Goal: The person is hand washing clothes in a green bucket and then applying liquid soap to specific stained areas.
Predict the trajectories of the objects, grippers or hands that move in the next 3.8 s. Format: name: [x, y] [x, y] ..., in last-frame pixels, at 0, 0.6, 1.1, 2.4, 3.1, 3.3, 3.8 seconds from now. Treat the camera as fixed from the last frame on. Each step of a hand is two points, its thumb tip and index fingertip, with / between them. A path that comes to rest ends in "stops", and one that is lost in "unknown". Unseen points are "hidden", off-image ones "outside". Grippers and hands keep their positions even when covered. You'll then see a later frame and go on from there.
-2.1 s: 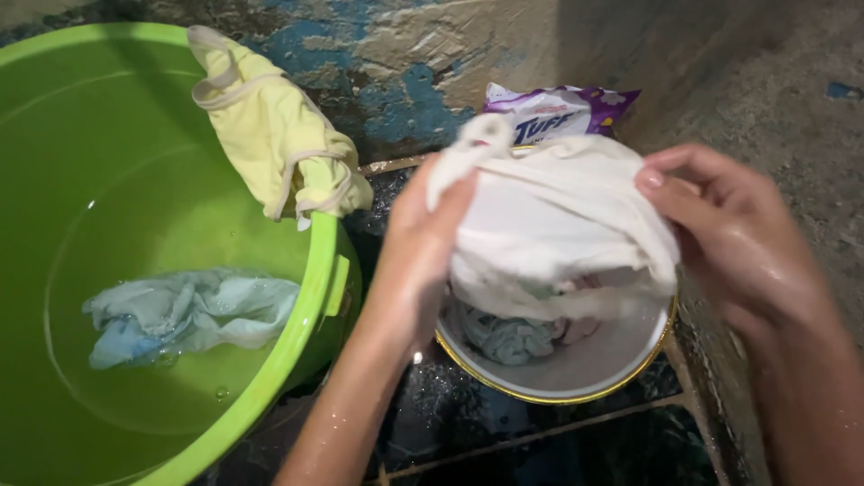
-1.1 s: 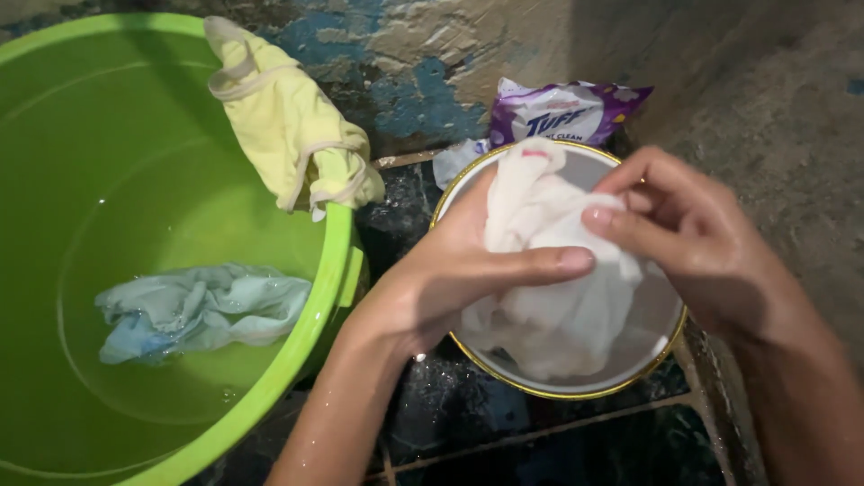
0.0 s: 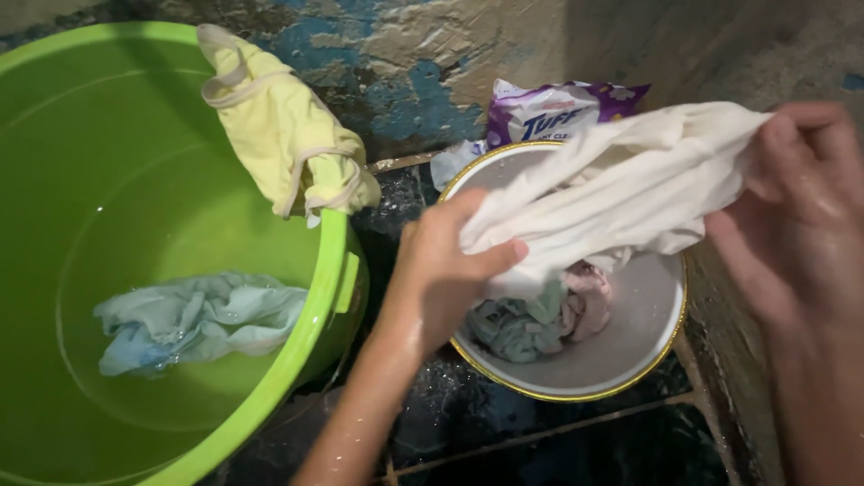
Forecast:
white underwear: [614, 189] [573, 267] [541, 242] [127, 351] [190, 350] stops
mint green underwear: [540, 308] [540, 308] [540, 308] [540, 308] [549, 279] [579, 264] [589, 249]
left hand: [528, 245]/[510, 207] [528, 231]/[519, 224] [549, 185]/[552, 111] [56, 319]/[101, 247] [527, 275]/[521, 237] [547, 261]/[528, 213] [517, 239]/[513, 214]
right hand: [769, 125]/[769, 130] [704, 306]/[689, 275] [546, 432]/[526, 400] [550, 248]/[538, 229] [559, 226]/[553, 222] [624, 210]/[610, 187] [663, 195]/[650, 169]

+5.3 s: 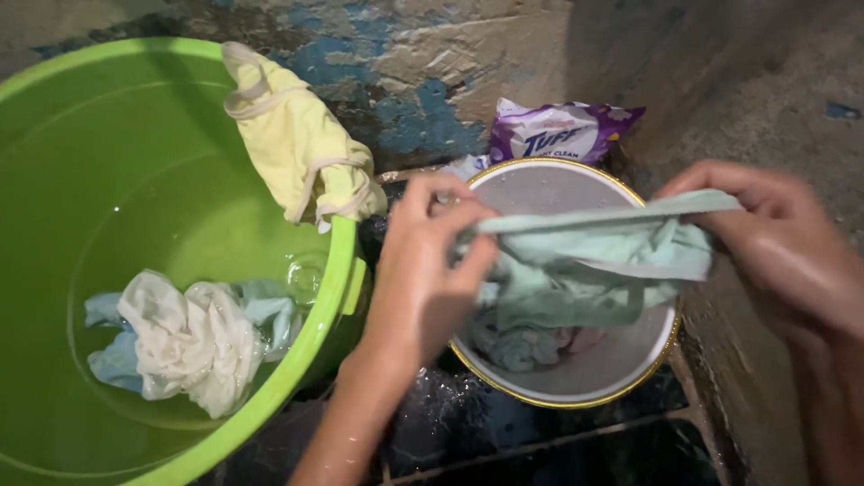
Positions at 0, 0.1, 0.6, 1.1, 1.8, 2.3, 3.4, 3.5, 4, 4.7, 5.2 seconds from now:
mint green underwear: [587, 263] [578, 260] [572, 254] [566, 245] [583, 219] [654, 167] [162, 248] [227, 272] stops
light blue underwear with pink trim: [520, 346] [520, 346] [520, 346] [520, 346] [520, 346] [520, 346] [520, 346] [520, 346] [520, 269] [589, 263] [604, 213]
left hand: [498, 246]/[495, 220] [493, 229]/[493, 217] [512, 218]/[512, 221] [499, 197]/[495, 205] [517, 218]/[513, 157] [501, 172]/[519, 147] [271, 234]/[244, 228] [299, 243]/[274, 235] [497, 277]/[497, 243] [518, 224]/[530, 230] [518, 200]/[486, 194]
right hand: [676, 221]/[645, 222] [678, 216]/[657, 222] [648, 198]/[651, 204] [636, 187]/[619, 175] [709, 148]/[674, 126] [773, 108]/[701, 85] [481, 266]/[466, 263] [475, 274]/[464, 268] [519, 313]/[503, 278] [622, 285]/[613, 230] [692, 185]/[690, 123]

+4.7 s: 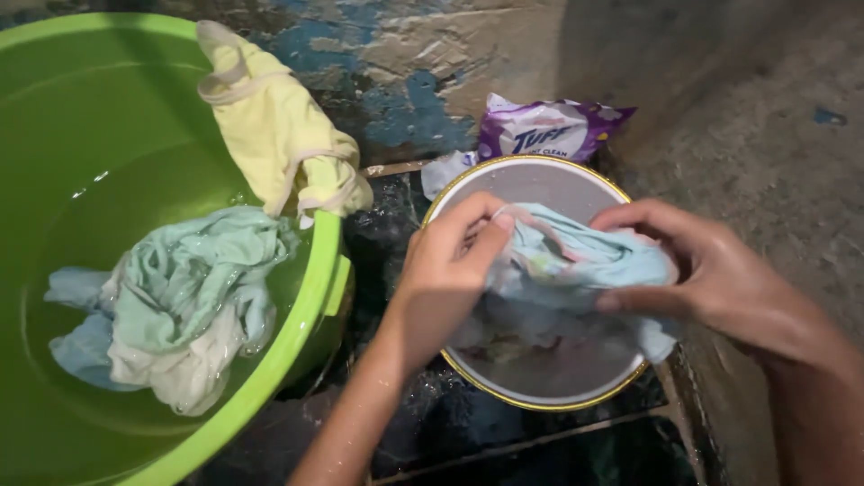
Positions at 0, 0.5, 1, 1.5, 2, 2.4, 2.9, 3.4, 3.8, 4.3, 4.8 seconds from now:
light blue underwear with pink trim: [578, 263] [592, 212] [580, 229] [551, 212] [555, 221] [487, 207] [524, 193] [216, 179] [201, 302] stops
light blue underwear with beige trim: [520, 324] [520, 324] [520, 324] [520, 324] [520, 324] [520, 324] [520, 324] [520, 324] [520, 324] [476, 267] [571, 249]
left hand: [506, 221]/[519, 227] [508, 196]/[475, 188] [493, 190]/[477, 179] [443, 128]/[427, 130] [447, 190]/[441, 161] [456, 209]/[481, 154] [380, 160]/[432, 161] [62, 84]/[66, 85] [154, 186]/[83, 159] [469, 251]/[454, 207] [526, 244]/[521, 234]
right hand: [609, 287]/[602, 230] [685, 186]/[685, 123] [646, 234]/[654, 196] [640, 178]/[624, 170] [683, 230]/[680, 213] [546, 321]/[519, 292] [594, 194]/[572, 178] [465, 299]/[444, 255] [499, 309]/[485, 268] [513, 272]/[504, 257] [604, 218]/[580, 168]

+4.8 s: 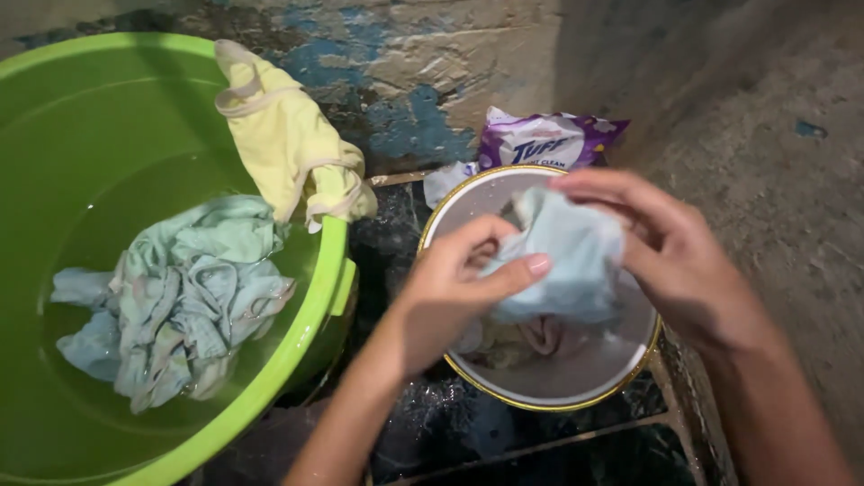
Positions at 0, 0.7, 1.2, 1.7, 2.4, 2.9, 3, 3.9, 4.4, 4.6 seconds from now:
light blue underwear with beige trim: [560, 259] [509, 270] [496, 263] [533, 268] [546, 266] [577, 207] [578, 198] [557, 254] [554, 214] [487, 231]
left hand: [521, 254]/[517, 244] [519, 217]/[518, 210] [493, 197]/[496, 198] [513, 235]/[487, 223] [472, 247]/[450, 223] [464, 229]/[503, 154] [462, 223]/[503, 148] [431, 190]/[479, 203] [471, 183]/[494, 205] [418, 158]/[480, 166]
right hand: [598, 228]/[574, 179] [555, 297]/[556, 263] [537, 333]/[507, 276] [596, 230]/[577, 228] [630, 266]/[638, 245] [653, 224]/[656, 160] [664, 221]/[682, 153] [683, 169]/[608, 208] [592, 247]/[621, 184] [537, 268]/[533, 209]

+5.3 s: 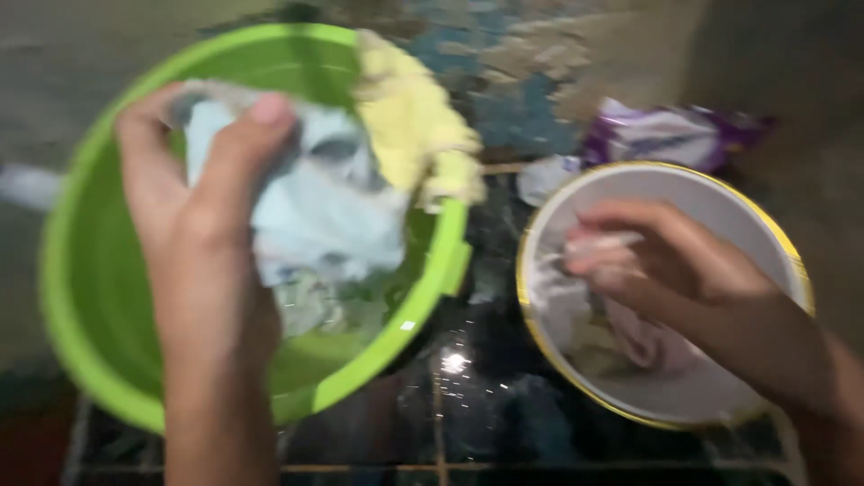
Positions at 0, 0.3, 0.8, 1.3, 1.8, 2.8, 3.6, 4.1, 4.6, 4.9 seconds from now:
light blue underwear with beige trim: [311, 196] [322, 289] stops
pink underwear: [651, 335] [651, 335] [631, 256] [737, 245] [629, 242] [600, 237] [612, 242] [615, 235] [678, 221] [717, 212]
left hand: [269, 108]/[212, 76] [315, 220]/[272, 199] [634, 296]/[617, 229] [632, 243]/[620, 249] [626, 177]/[623, 202] [598, 182]/[564, 171] [579, 155]/[588, 193] [565, 151]/[581, 179] [594, 224]/[583, 224] [644, 243]/[613, 165]
right hand: [617, 279]/[596, 218] [608, 305]/[589, 262] [690, 260]/[682, 235] [823, 169]/outside [705, 237]/[726, 129] [682, 291]/[684, 253] [707, 261]/[692, 275] [711, 288]/[701, 252] [833, 222]/outside [852, 164]/outside

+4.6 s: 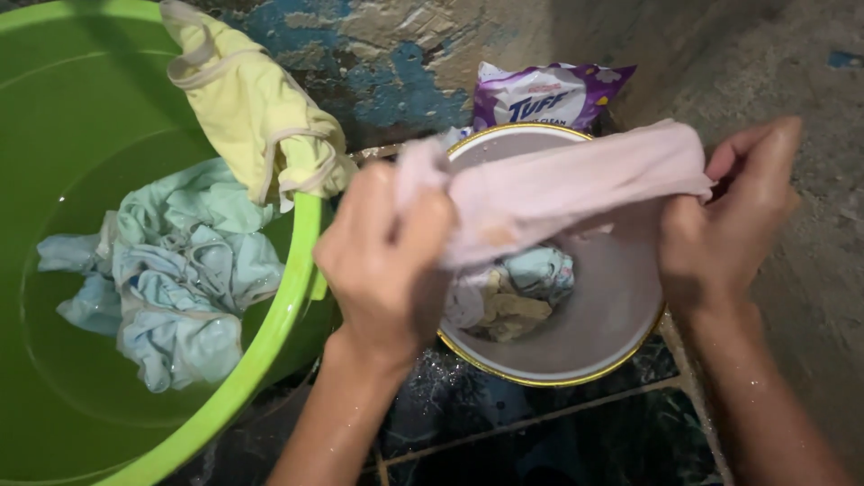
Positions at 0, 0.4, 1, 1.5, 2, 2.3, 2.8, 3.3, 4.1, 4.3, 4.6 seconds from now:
pink underwear: [553, 189] [578, 177] [291, 170] [192, 327] stops
pale peach underwear: hidden hidden hidden [459, 237] [502, 238] [525, 235] [513, 260] [525, 231] [537, 254] [543, 244] [549, 241]
left hand: [459, 208]/[443, 211] [515, 219]/[469, 141] [7, 158]/outside [255, 289]/[201, 260] [488, 255]/[477, 233] [512, 219]/[501, 197] [488, 207]/[473, 203] [499, 156]/[490, 149] [517, 238]/[485, 225] [501, 220]/[460, 213] [489, 193]/[444, 192]
right hand: [696, 169]/[721, 169] [691, 112]/[701, 67] [517, 291]/[490, 189] [474, 271]/[467, 236] [519, 258]/[516, 230] [549, 246]/[533, 182] [594, 264]/[576, 235] [608, 310]/[561, 269] [620, 252]/[598, 218] [632, 262]/[610, 222] [652, 242]/[625, 210]

